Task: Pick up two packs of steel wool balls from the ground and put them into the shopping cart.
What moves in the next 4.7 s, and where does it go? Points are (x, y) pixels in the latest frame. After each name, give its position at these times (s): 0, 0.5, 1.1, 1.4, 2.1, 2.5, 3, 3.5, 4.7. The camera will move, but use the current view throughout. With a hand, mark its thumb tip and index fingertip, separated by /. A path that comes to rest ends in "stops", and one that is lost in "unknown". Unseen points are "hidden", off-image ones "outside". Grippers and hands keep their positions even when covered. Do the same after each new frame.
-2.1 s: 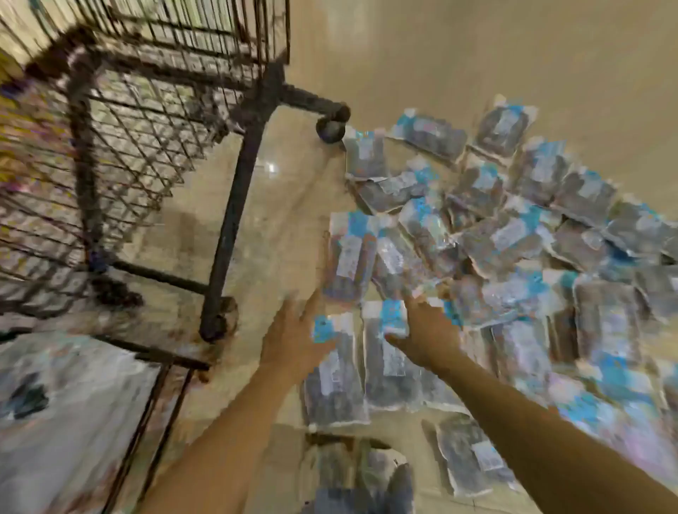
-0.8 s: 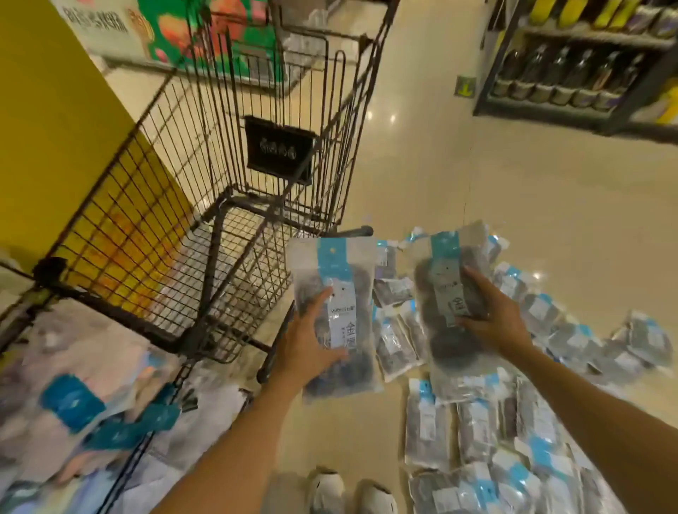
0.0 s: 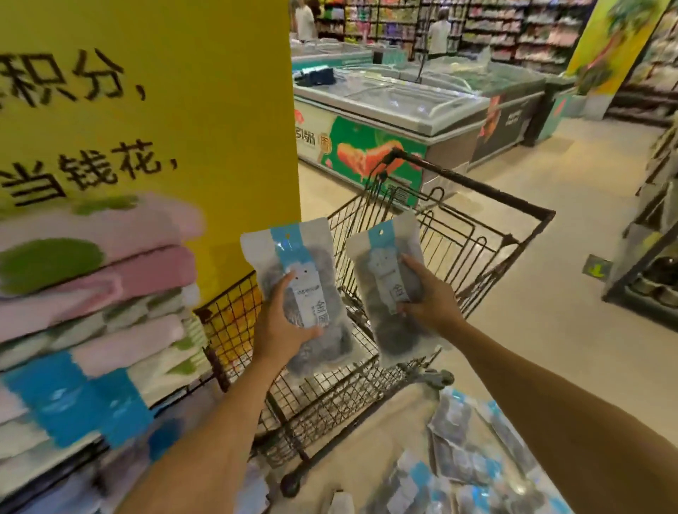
steel wool pack with blue label: (300, 297) (278, 349) (273, 399) (273, 399) hidden hidden hidden hidden hidden
steel wool pack with blue label: (394, 289) (316, 312) (312, 366) (314, 365) hidden hidden hidden hidden hidden
left hand: (323, 329)/(292, 273) (300, 356)/(267, 336) (288, 423)/(268, 393) (282, 425)/(262, 381) (465, 344)/(455, 274) outside unknown
right hand: (396, 307)/(402, 254) (321, 326)/(314, 296) (318, 393)/(320, 351) (326, 398)/(319, 352) (504, 344)/(532, 283) unknown

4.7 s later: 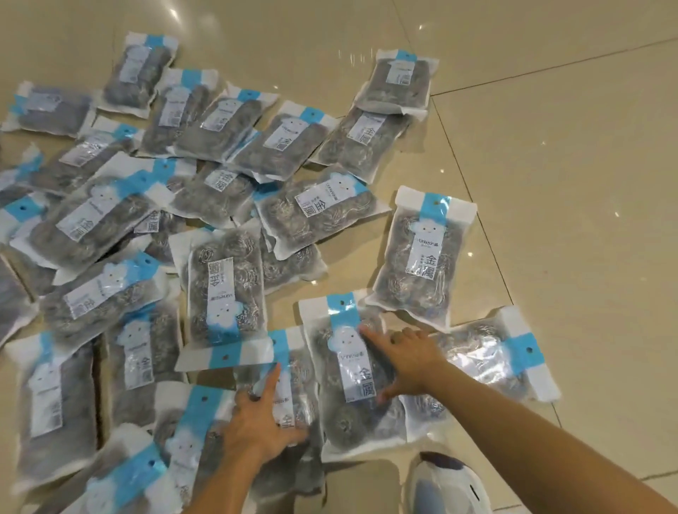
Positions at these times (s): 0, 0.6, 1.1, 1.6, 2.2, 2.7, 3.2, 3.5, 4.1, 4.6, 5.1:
steel wool pack with blue label: (282, 413) (284, 434) (238, 488) hidden hidden hidden hidden hidden outside outside hidden
steel wool pack with blue label: (354, 376) (349, 401) (362, 355) hidden hidden hidden hidden hidden outside outside hidden
left hand: (309, 428)/(273, 359) (289, 431)/(264, 367) (231, 476)/(220, 408) unknown
right hand: (374, 398)/(361, 320) (366, 400)/(332, 334) (367, 350)/(338, 297) unknown

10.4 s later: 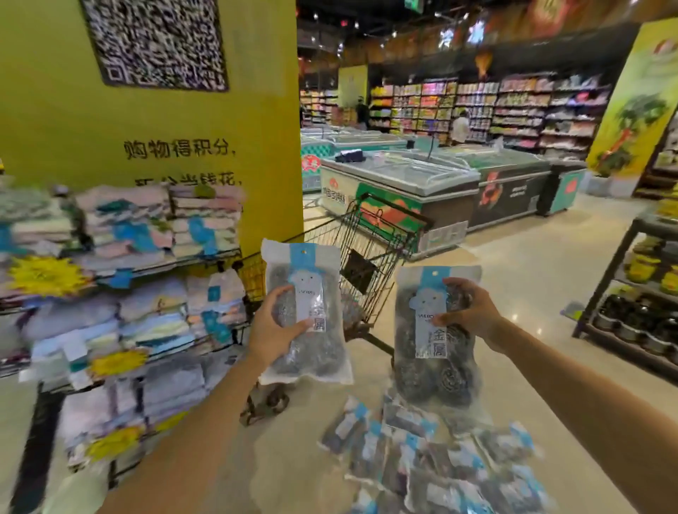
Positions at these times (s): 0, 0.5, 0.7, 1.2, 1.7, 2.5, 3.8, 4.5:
steel wool pack with blue label: (305, 312) (271, 255) (275, 251) (273, 281) (274, 314) (272, 310) hidden hidden
steel wool pack with blue label: (438, 341) (337, 258) (333, 250) (318, 270) (305, 310) (303, 310) hidden hidden
left hand: (312, 320)/(294, 288) (272, 254)/(261, 235) (278, 250)/(268, 235) (275, 275)/(266, 268) (276, 310)/(269, 304) (284, 308)/(273, 298) (399, 353)/(433, 319) outside
right hand: (435, 325)/(441, 287) (332, 246)/(339, 224) (328, 239)/(334, 221) (312, 257)/(314, 247) (297, 298)/(300, 292) (300, 303)/(299, 287) (435, 406)/(498, 389) outside

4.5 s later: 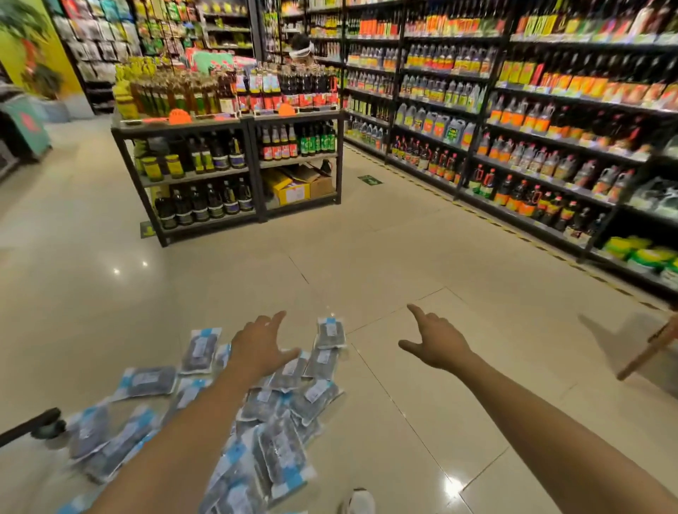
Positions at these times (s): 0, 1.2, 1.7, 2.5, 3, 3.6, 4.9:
steel wool pack with blue label: (322, 362) (322, 362) (322, 362) (314, 321) (294, 217) (242, 191) hidden
steel wool pack with blue label: (331, 332) (331, 332) (330, 340) (343, 303) (329, 212) (257, 165) outside
left hand: (302, 345)/(283, 305) (328, 303)/(316, 296) (330, 349)/(318, 342) (320, 324)/(307, 308) (302, 222)/(282, 205) (253, 192)/(209, 169) unknown
right hand: (397, 338)/(410, 299) (354, 293)/(353, 283) (332, 334)/(334, 319) (343, 301)/(338, 287) (332, 208)/(325, 191) (271, 169)/(249, 142) outside

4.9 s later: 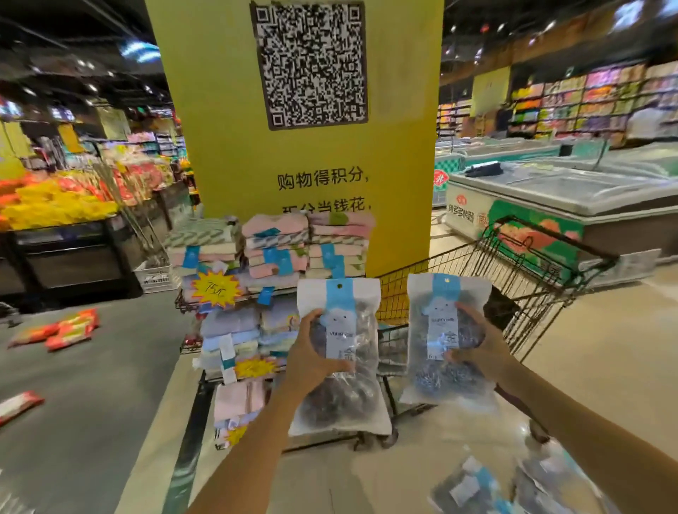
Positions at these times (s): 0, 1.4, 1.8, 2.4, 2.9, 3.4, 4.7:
steel wool pack with blue label: (339, 355) (436, 300) (443, 332) (443, 343) (442, 339) (442, 293) hidden
steel wool pack with blue label: (449, 339) (475, 290) (475, 319) (473, 338) (471, 332) (463, 288) hidden
left hand: (362, 361)/(324, 313) (443, 303)/(429, 290) (453, 331)/(435, 318) (455, 349)/(434, 330) (445, 339)/(436, 318) (461, 274)/(457, 257) outside
right hand: (444, 361)/(451, 307) (474, 295)/(476, 280) (473, 322)/(469, 308) (485, 347)/(470, 326) (472, 333)/(463, 315) (481, 272)/(490, 253) unknown

